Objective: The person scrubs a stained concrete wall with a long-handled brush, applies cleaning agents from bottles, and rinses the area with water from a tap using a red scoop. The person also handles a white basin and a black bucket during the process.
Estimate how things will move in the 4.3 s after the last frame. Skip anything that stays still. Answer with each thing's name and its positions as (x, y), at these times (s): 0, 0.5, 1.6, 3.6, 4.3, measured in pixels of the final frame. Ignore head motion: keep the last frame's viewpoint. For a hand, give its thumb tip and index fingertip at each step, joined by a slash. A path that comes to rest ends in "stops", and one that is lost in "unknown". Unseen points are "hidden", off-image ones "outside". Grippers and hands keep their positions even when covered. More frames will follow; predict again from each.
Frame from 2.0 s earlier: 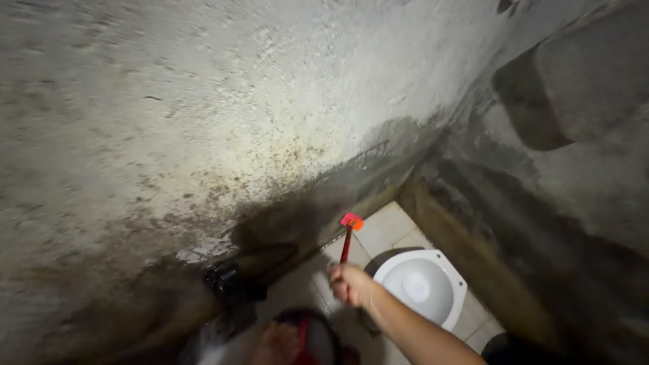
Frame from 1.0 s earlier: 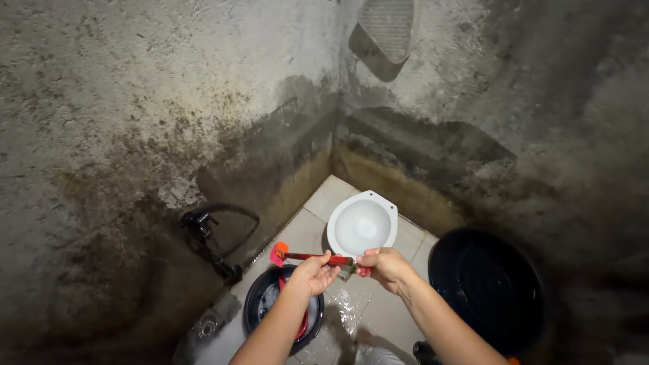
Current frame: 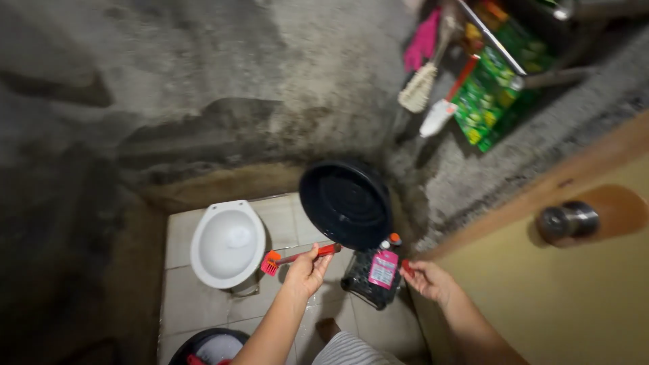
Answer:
red long-handled scrub brush: (301, 257) (320, 268) outside (119, 213) (105, 275)
left hand: (315, 247)/(321, 245) (332, 263)/(338, 265) outside outside outside
right hand: (407, 260)/(403, 260) (399, 273)/(395, 279) outside (124, 240)/(124, 237) (130, 308)/(130, 300)

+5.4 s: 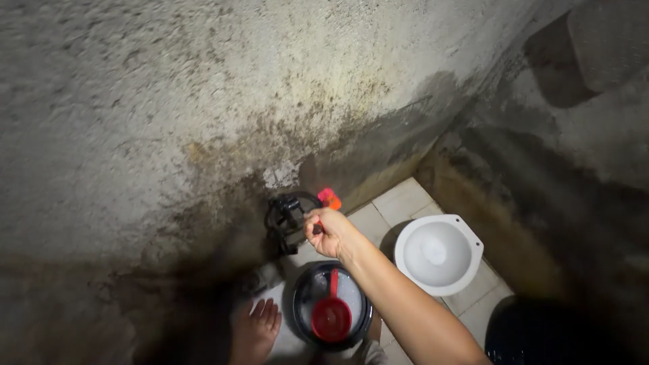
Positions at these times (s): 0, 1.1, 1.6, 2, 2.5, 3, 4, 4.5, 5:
red long-handled scrub brush: (322, 214) (353, 196) (333, 186) (330, 196) (331, 205) (339, 203) (328, 216) (320, 204) (318, 205)
left hand: (252, 304)/(265, 302) (222, 256)/(237, 254) (218, 212)/(232, 214) (225, 198)/(239, 201) (230, 189)/(244, 194) (228, 201)/(242, 206) (225, 234)/(240, 235) (206, 256)/(225, 253) (205, 253)/(224, 250)
right hand: (306, 214)/(313, 216) (327, 207)/(328, 207) (310, 194)/(315, 193) (309, 220)/(314, 221) (317, 220)/(328, 229) (317, 209)/(329, 217) (315, 235)/(319, 238) (297, 234)/(296, 238) (294, 236)/(292, 245)

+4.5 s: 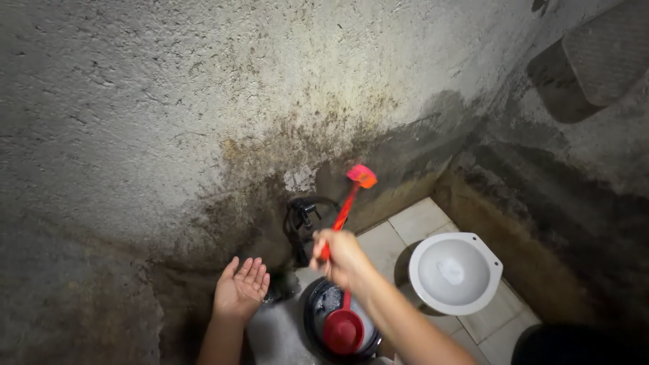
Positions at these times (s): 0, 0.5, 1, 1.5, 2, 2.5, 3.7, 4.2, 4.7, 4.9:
red long-handled scrub brush: (344, 212) (343, 211) (345, 210) (344, 205) (374, 219) (387, 268) (354, 237) stops
red plastic water scoop: (343, 328) (343, 328) (343, 328) (343, 328) (343, 328) (343, 328) (343, 328) (335, 296) (360, 318) (416, 298)
left hand: (236, 259)/(253, 258) (235, 256)/(252, 256) (246, 250)/(261, 250) (254, 255)/(269, 255) (267, 263)/(281, 263) (289, 293)/(300, 292) (307, 267)/(313, 268) (303, 270)/(309, 271) (294, 291)/(302, 291) (294, 264)/(304, 263)
right hand: (321, 241)/(321, 244) (319, 241)/(318, 249) (324, 235)/(321, 241) (320, 225)/(317, 227) (380, 223)/(380, 228) (390, 258)/(389, 264) (340, 301)/(335, 292) (340, 327)/(345, 312) (371, 310)/(373, 312) (400, 287)/(400, 287)

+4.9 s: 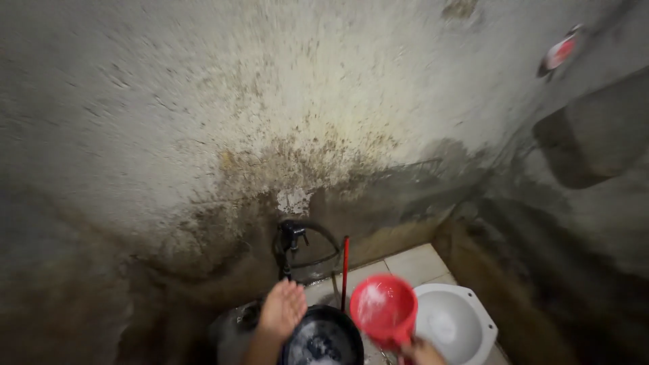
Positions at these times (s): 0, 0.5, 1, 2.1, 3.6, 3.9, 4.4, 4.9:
red plastic water scoop: (384, 309) (448, 189) (534, 221) (530, 183) (621, 273) (616, 180) (462, 283) (343, 313)
left hand: (283, 281)/(294, 284) (305, 189)/(315, 198) (291, 199)/(303, 206) (323, 217)/(334, 225) (333, 224)/(343, 233) (334, 229)/(344, 237) (307, 265)/(317, 269) (290, 309)/(301, 308)
right hand: (387, 327)/(386, 328) (426, 192)/(421, 193) (470, 217)/(467, 221) (476, 211)/(478, 217) (546, 253)/(542, 254) (518, 214)/(527, 221) (401, 335)/(403, 346) outside

